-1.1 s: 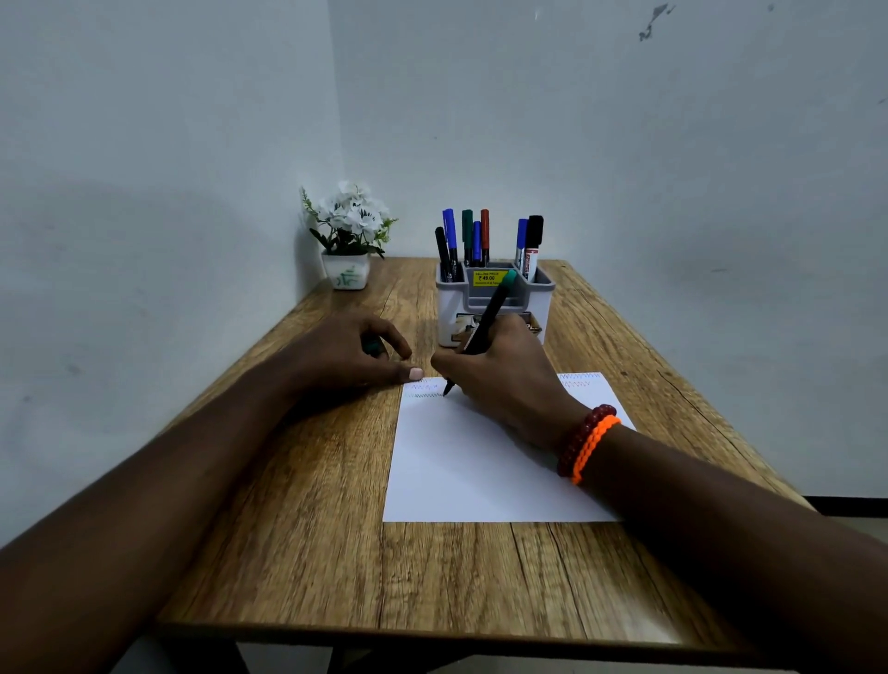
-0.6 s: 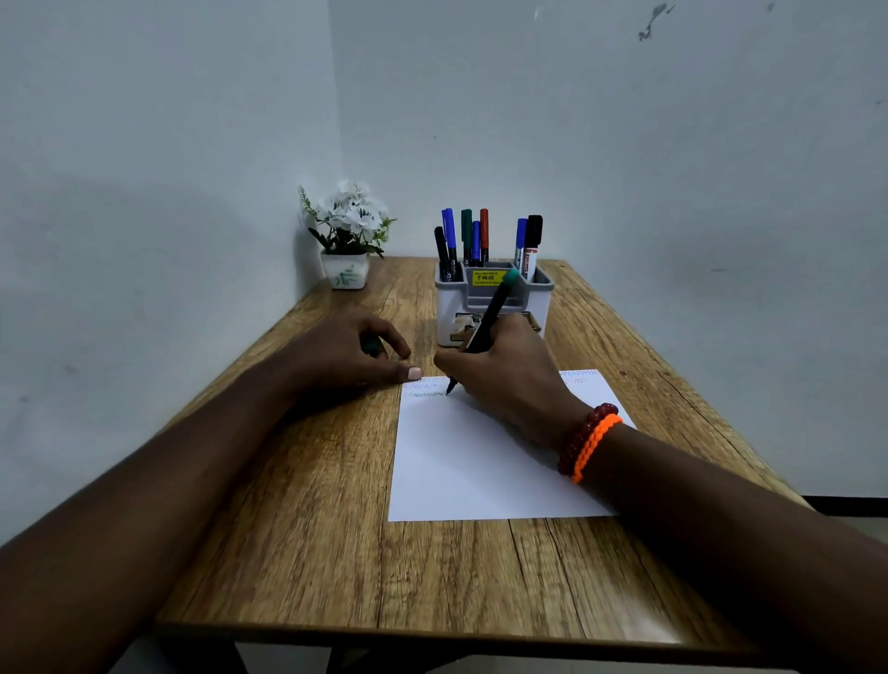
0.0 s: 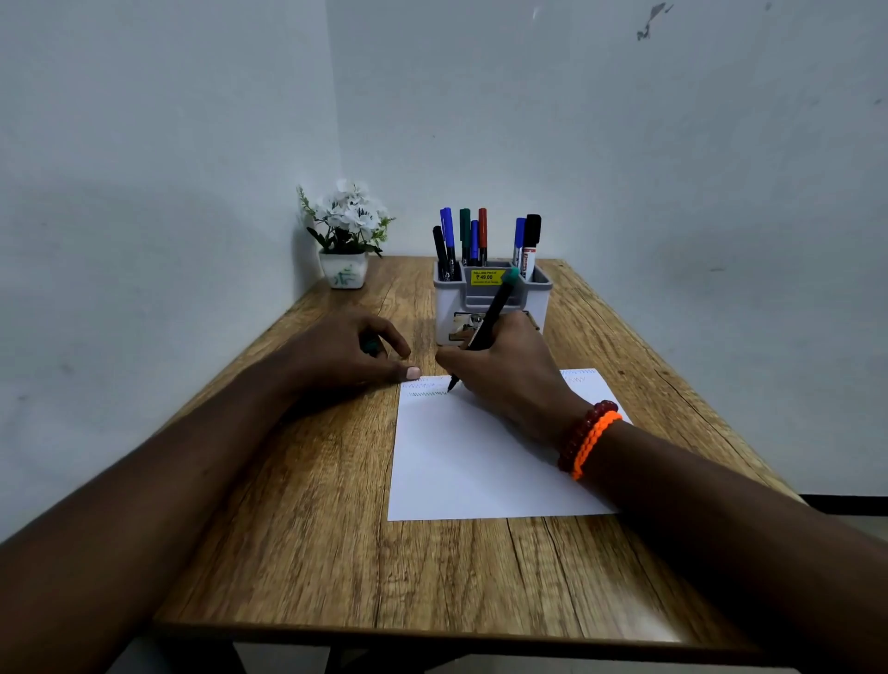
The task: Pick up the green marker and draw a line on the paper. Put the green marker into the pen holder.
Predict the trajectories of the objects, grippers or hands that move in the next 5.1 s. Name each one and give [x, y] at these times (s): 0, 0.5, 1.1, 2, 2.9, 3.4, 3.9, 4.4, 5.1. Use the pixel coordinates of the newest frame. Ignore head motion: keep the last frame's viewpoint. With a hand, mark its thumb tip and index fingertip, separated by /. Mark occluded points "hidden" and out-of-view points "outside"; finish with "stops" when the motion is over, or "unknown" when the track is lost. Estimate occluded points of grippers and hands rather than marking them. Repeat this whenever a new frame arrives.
green marker with black barrel: [483, 329] [487, 330] [492, 330] [529, 301] [542, 295] [538, 296] [514, 306] [508, 304] [444, 373]
green marker cap: [369, 345] [369, 344] [370, 345] [371, 346] [438, 298] [440, 306] [449, 315] [447, 316] [436, 320]
left hand: [421, 370]/[409, 354] [420, 370]/[410, 355] [420, 371]/[410, 355] [413, 375]/[415, 361] [418, 302]/[424, 295] [421, 313]/[427, 297] [434, 324]/[436, 302] [431, 324]/[437, 301] [415, 296]/[425, 306]
right hand: [444, 350]/[462, 352] [449, 353]/[465, 356] [455, 350]/[462, 353] [485, 318]/[490, 322] [508, 289]/[497, 299] [507, 289]/[496, 298] [472, 312]/[471, 309] [470, 310]/[467, 310] [440, 380]/[442, 316]

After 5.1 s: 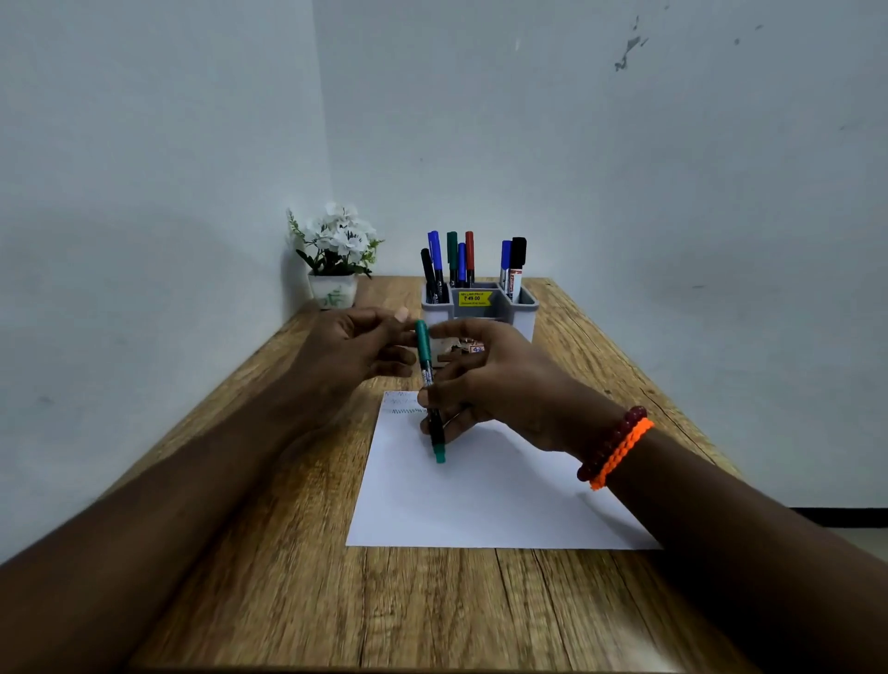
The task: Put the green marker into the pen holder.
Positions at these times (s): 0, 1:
green marker with black barrel: [431, 396] [442, 254]
green marker cap: [423, 343] [439, 226]
left hand: [403, 319]/[413, 329] [406, 352]/[406, 358]
right hand: [428, 404]/[429, 339] [431, 243]/[443, 216]

